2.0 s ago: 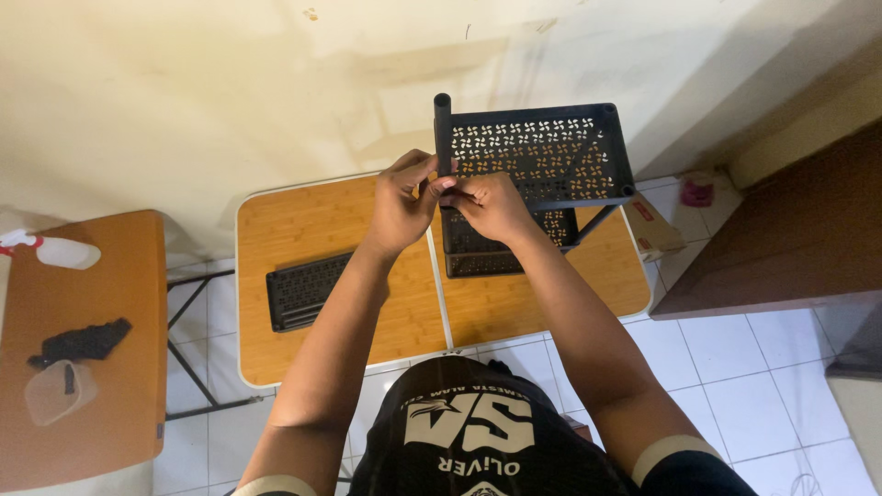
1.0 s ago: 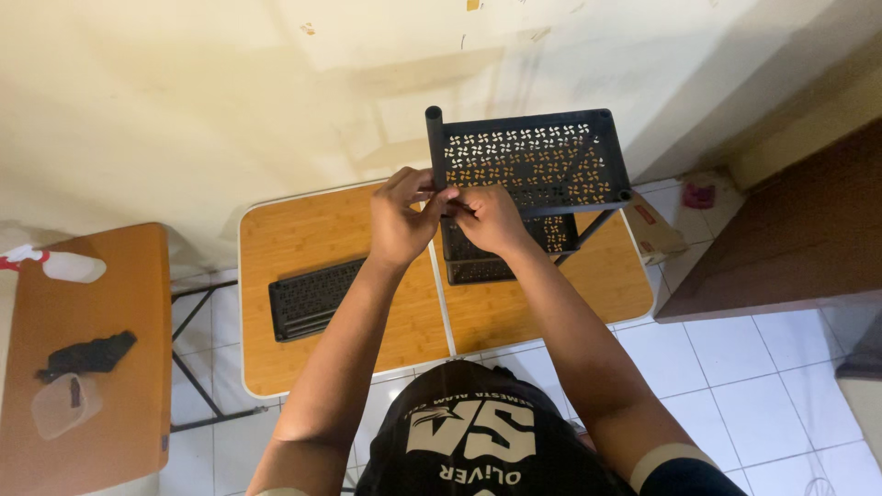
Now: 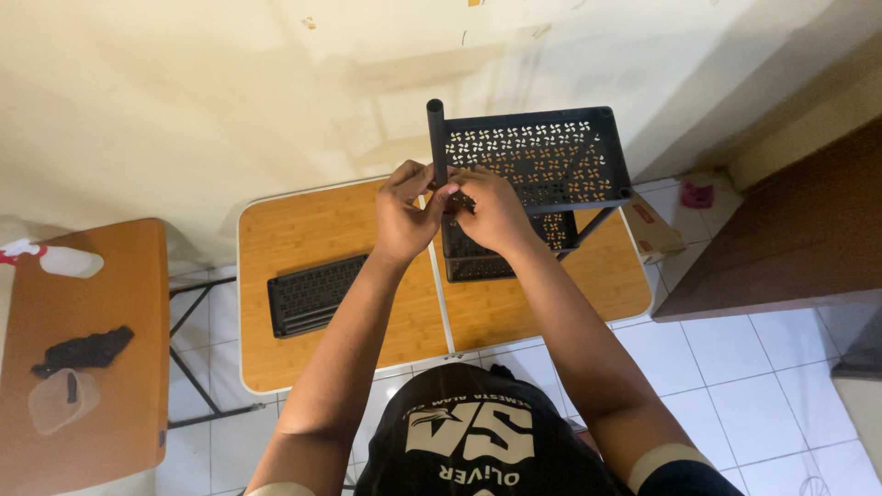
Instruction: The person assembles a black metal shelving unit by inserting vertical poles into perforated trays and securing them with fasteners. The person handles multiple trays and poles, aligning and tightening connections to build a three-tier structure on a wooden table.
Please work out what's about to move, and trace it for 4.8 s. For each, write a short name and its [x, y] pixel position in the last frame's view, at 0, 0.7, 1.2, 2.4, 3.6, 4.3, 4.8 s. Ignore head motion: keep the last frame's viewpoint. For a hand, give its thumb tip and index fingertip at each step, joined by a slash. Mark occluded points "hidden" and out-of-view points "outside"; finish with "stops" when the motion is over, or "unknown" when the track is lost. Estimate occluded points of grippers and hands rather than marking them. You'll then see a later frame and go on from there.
black tubular pole: [438, 146] [439, 147] [440, 149] [435, 149] [427, 155] [419, 149] [414, 154]
left hand: [455, 186]/[451, 168] [456, 187]/[452, 170] [456, 190]/[452, 172] [451, 192]/[450, 171] [449, 190]/[430, 188] [441, 184]/[436, 177] [440, 191]/[436, 179]
right hand: [454, 207]/[446, 184] [449, 208]/[441, 187] [444, 210]/[433, 188] [444, 210]/[438, 206] stops

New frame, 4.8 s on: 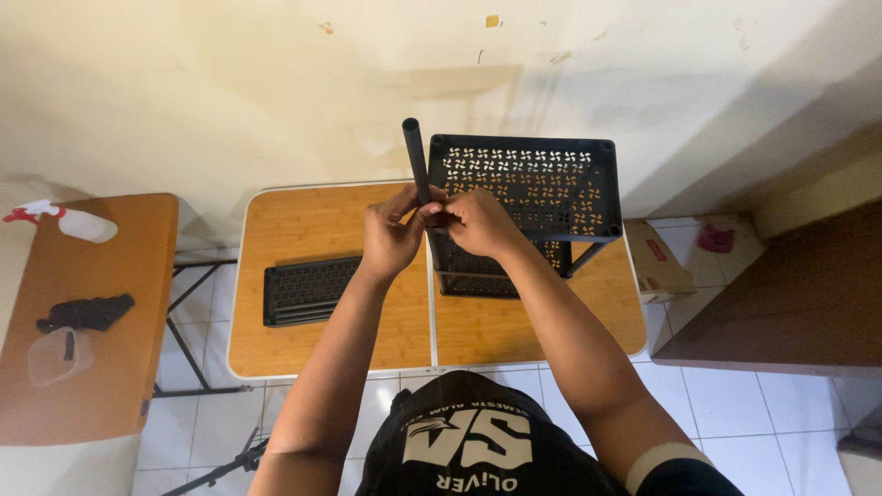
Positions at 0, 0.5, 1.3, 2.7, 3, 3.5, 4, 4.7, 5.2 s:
left hand: [439, 204]/[437, 192] [435, 195]/[426, 178] [442, 196]/[435, 186] [442, 203]/[433, 195] [444, 205]/[429, 194] [439, 207]/[426, 204] [436, 210]/[427, 202] stops
right hand: [437, 221]/[436, 220] [437, 220]/[430, 213] [438, 219]/[428, 208] [433, 224]/[426, 216] [432, 222]/[422, 207] [433, 224]/[425, 213] stops

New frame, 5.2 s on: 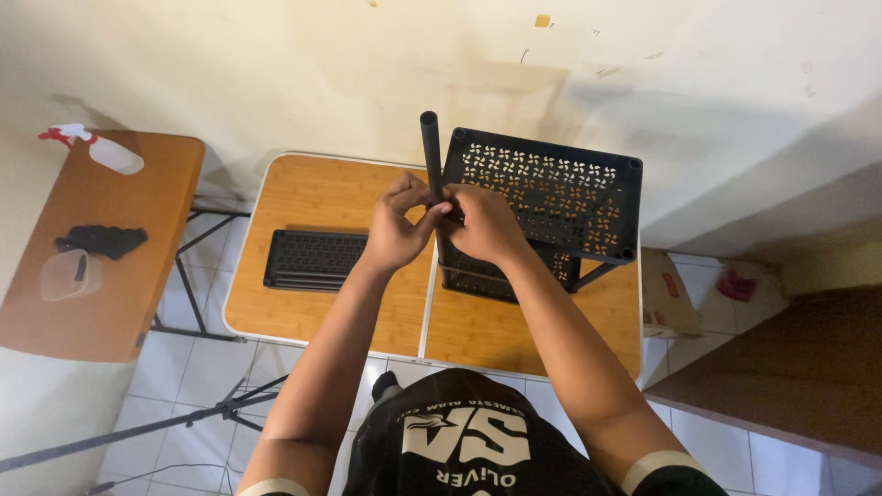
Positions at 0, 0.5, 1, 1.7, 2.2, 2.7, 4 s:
black perforated tiered rack: [536, 205] [539, 209] [546, 205] [520, 157] [507, 155] [496, 154] [484, 146]
black tubular pole: [433, 160] [439, 169] [457, 181] [561, 168] [577, 164] [583, 149] [582, 146]
left hand: [447, 209]/[444, 197] [447, 158]/[457, 131] [456, 174]/[465, 141] [453, 198]/[453, 180] [451, 211]/[457, 201] [455, 227]/[462, 205] [398, 234]/[395, 183]
right hand: [436, 216]/[437, 204] [419, 228]/[439, 221] [428, 239]/[447, 229] [504, 229]/[516, 222] [524, 222]/[529, 214] [534, 210]/[541, 189] [468, 211]/[494, 178]

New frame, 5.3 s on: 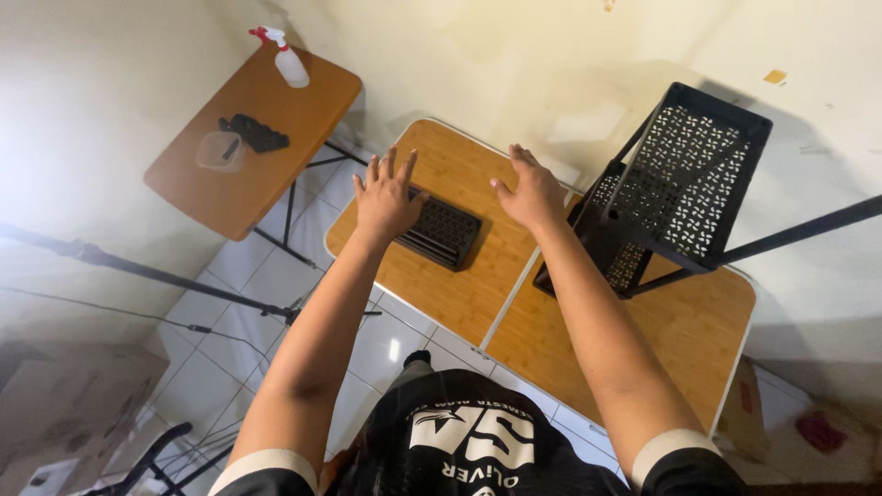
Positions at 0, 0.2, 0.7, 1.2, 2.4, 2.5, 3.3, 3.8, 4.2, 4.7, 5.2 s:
black tubular pole: hidden hidden hidden [428, 226] [432, 244] [432, 244] [428, 213] [441, 198] [470, 192] [530, 192] [598, 211]
left hand: [426, 198]/[413, 149] [413, 201]/[399, 154] [405, 190]/[396, 154] [408, 200]/[402, 173] [419, 239]/[424, 236] [418, 238]/[422, 237] [410, 213]/[415, 208] [422, 197]/[419, 194] [451, 191]/[433, 186] [500, 187]/[487, 169] [558, 192]/[554, 177]
right hand: [495, 182]/[514, 146] [480, 181]/[499, 144] [468, 177]/[485, 143] [458, 190]/[468, 162] [442, 251]/[445, 244] [441, 252]/[445, 245] [444, 217]/[445, 214] [460, 202]/[464, 195] [505, 193]/[504, 187] [581, 201]/[576, 194] [644, 230]/[644, 219]

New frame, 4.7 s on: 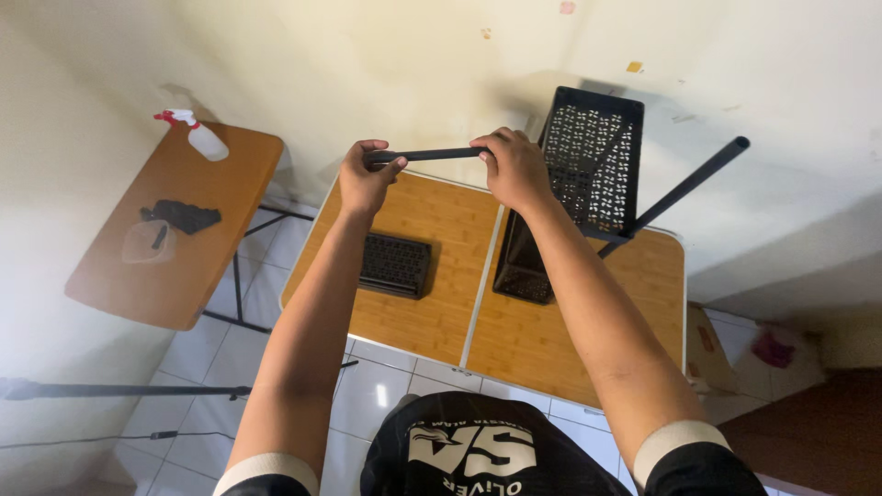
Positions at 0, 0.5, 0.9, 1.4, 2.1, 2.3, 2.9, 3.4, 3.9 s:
black tubular pole: [429, 154] [495, 156] [535, 147] [543, 133] [549, 134] [551, 139] [570, 138] [583, 141] [578, 142]
left hand: [403, 161]/[386, 148] [457, 151]/[451, 140] [506, 133]/[507, 126] [555, 166]/[561, 153] [556, 178]/[556, 163] [557, 176]/[556, 161] [571, 176]/[576, 159] [570, 182]/[581, 159] [560, 183]/[570, 159]
right hand: [481, 154]/[475, 149] [544, 165]/[542, 156] [573, 180]/[578, 168] [569, 191]/[577, 174] [553, 203]/[564, 179] [539, 230]/[565, 182] [548, 228]/[565, 197] [551, 217]/[562, 192] [556, 206]/[557, 189]

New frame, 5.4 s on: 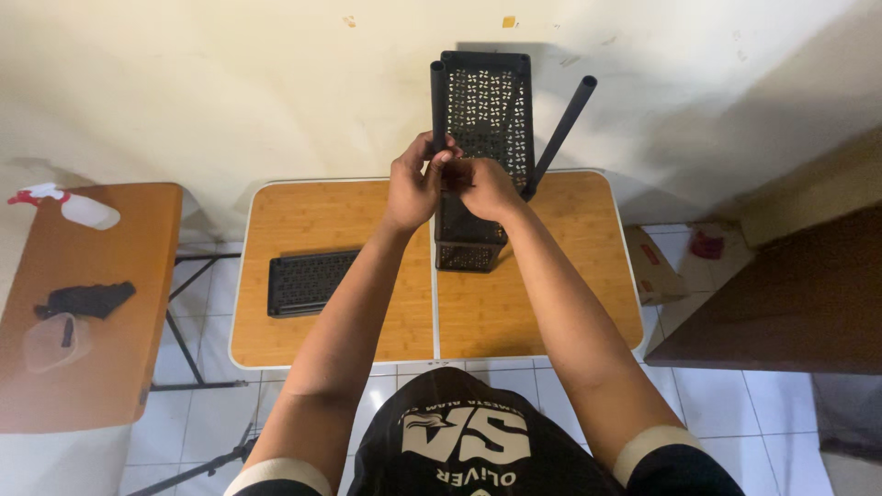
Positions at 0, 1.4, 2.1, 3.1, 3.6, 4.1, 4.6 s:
black tubular pole: [438, 121] [433, 122] [421, 124] [425, 127] [431, 123] [427, 133] [427, 133]
left hand: [448, 149]/[449, 142] [444, 156]/[445, 126] [455, 141]/[431, 149] [454, 153]/[431, 159] [441, 137]/[444, 136] [462, 154]/[439, 156] [460, 150]/[434, 162]

